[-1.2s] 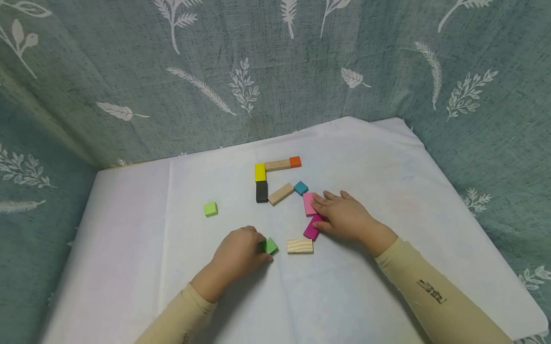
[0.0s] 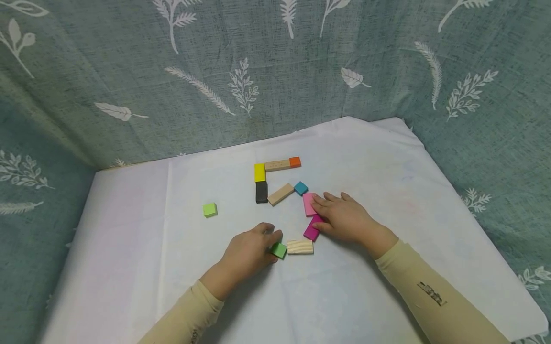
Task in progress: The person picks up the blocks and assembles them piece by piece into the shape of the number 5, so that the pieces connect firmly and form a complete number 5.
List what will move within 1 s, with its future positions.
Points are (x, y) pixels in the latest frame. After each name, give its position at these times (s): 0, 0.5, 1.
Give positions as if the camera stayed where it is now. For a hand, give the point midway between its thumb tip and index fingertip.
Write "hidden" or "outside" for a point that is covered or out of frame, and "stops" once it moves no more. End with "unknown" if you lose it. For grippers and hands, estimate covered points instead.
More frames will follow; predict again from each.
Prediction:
left hand: (271, 247) (203, 204) unknown

